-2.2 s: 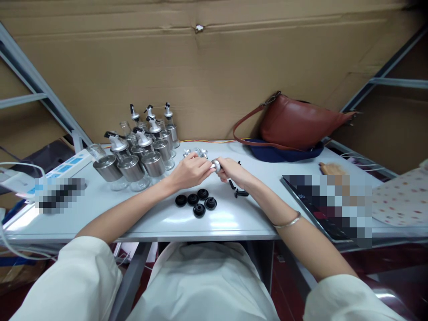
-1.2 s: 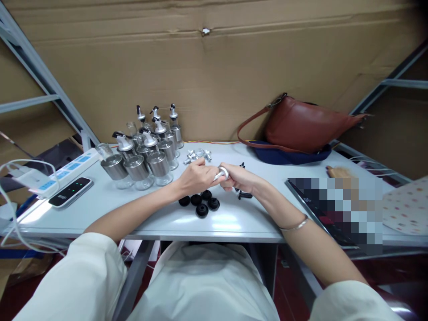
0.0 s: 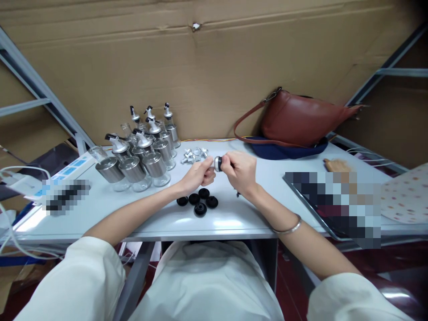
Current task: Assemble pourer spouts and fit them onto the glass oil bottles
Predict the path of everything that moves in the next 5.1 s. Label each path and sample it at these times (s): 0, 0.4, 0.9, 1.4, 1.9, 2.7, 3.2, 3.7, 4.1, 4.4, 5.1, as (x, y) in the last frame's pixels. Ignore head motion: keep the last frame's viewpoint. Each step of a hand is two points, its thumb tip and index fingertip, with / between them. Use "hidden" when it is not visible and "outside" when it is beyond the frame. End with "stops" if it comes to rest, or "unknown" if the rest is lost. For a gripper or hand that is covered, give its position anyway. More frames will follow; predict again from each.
silver pourer spout with black stopper: (217, 164) (207, 158) (204, 158) (213, 157) (215, 163) (210, 155) (206, 158) (210, 156) (213, 159) (214, 160) (211, 158)
left hand: (210, 150)/(201, 173) (204, 146)/(193, 167) (203, 150)/(192, 166) (211, 159)/(207, 167) (213, 171)/(207, 167) (206, 150)/(201, 170) (204, 151)/(196, 164) (206, 149)/(205, 161) (211, 158)/(209, 166) (209, 163)/(208, 162) (207, 158)/(206, 163)
right hand: (220, 154)/(229, 170) (210, 162)/(209, 161) (215, 160)/(205, 164) (214, 156)/(213, 154) (213, 156)/(217, 165) (212, 159)/(214, 154) (213, 160)/(206, 165) (212, 156)/(210, 156) (215, 151)/(220, 164) (212, 149)/(217, 164) (211, 156)/(212, 158)

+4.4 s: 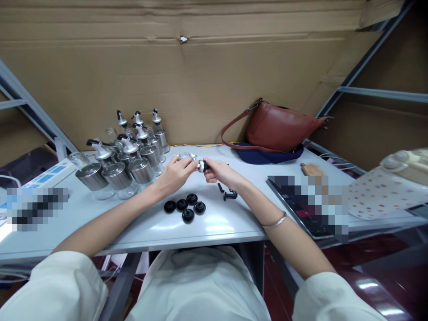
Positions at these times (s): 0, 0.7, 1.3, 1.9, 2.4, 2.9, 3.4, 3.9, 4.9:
left hand: (196, 168)/(196, 168) (195, 163)/(194, 169) (190, 162)/(189, 169) (190, 163)/(187, 171) (200, 168)/(197, 171) (197, 167)/(194, 169) (196, 166)/(194, 169) (197, 163)/(190, 169) (197, 170)/(198, 174)
right hand: (199, 155)/(204, 170) (198, 162)/(200, 164) (200, 165)/(192, 162) (199, 169)/(193, 165) (206, 164)/(198, 158) (202, 167)/(201, 165) (202, 164)/(201, 167) (199, 166)/(196, 163) (199, 165)/(201, 169)

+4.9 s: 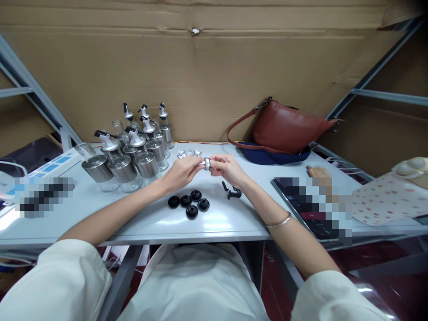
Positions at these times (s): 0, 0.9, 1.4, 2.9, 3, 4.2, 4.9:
left hand: (203, 166)/(203, 170) (205, 159)/(199, 167) (207, 159)/(205, 158) (207, 166)/(203, 158) (206, 168)/(203, 156) (205, 175)/(199, 162) (206, 178)/(203, 165)
right hand: (206, 162)/(207, 165) (207, 162)/(204, 162) (208, 159)/(211, 158) (204, 162)/(206, 160) (205, 163)/(208, 159) (230, 166)/(227, 165) (224, 177)/(224, 177)

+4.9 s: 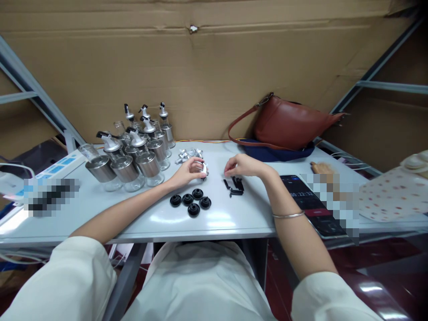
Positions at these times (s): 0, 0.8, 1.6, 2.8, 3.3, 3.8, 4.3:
black spout lever: hidden (223, 181) (211, 158) (208, 156) (206, 160) stops
left hand: (207, 177)/(204, 163) (206, 174)/(202, 156) (206, 176)/(203, 154) (206, 173)/(204, 156) (205, 170)/(204, 156) (204, 170)/(201, 159) (204, 171)/(201, 161)
right hand: (226, 175)/(225, 175) (224, 180)/(217, 179) (213, 161)/(217, 162) (210, 160)/(214, 163) (206, 167)/(207, 163) (204, 173)/(206, 165) (205, 174)/(209, 169)

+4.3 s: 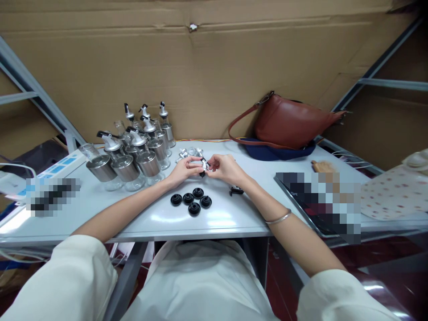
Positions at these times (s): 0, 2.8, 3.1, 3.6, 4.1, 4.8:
silver pourer spout with black stopper: (204, 168) (232, 140) (236, 135) (225, 135) (222, 146) (220, 150)
black spout lever: (204, 160) (240, 130) (246, 130) (233, 121) (225, 132) (223, 137)
glass oil bottle with steel sleeve: hidden (169, 106) (217, 162) (214, 173) (216, 176) (216, 178)
left hand: (204, 170)/(201, 160) (156, 42)/(155, 8) (225, 144)/(229, 132) (221, 162)/(213, 128) (221, 165)/(217, 146) (220, 165)/(213, 153)
right hand: (206, 173)/(209, 169) (237, 133)/(238, 127) (238, 134)/(243, 124) (231, 127)/(226, 121) (223, 136)/(213, 132) (222, 143)/(212, 139)

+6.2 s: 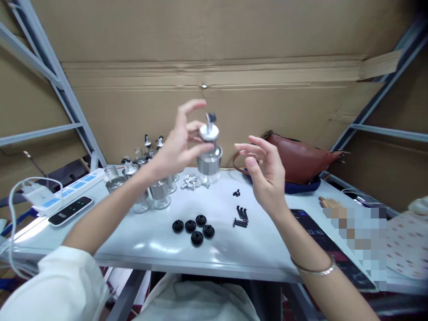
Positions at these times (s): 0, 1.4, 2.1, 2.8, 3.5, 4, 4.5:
silver pourer spout with black stopper: (209, 131) (141, 156) stops
black spout lever: (212, 119) (139, 150) stops
glass oil bottle with steel sleeve: (209, 160) (142, 172) stops
round black stopper cap: (208, 231) (208, 231) (208, 230) (214, 223) (214, 207) (213, 216) (211, 218)
left hand: (214, 151)/(211, 109) (141, 167)/(141, 157) (201, 200)/(202, 203) (205, 212)/(204, 216) (212, 215)/(213, 202) (203, 207)/(207, 208) (205, 181)/(204, 180)
right hand: (247, 157)/(246, 137) (215, 181)/(213, 181) (212, 229)/(211, 225) (221, 224)/(213, 221) (216, 211)/(214, 204) (215, 217)/(212, 213) (216, 201)/(215, 199)

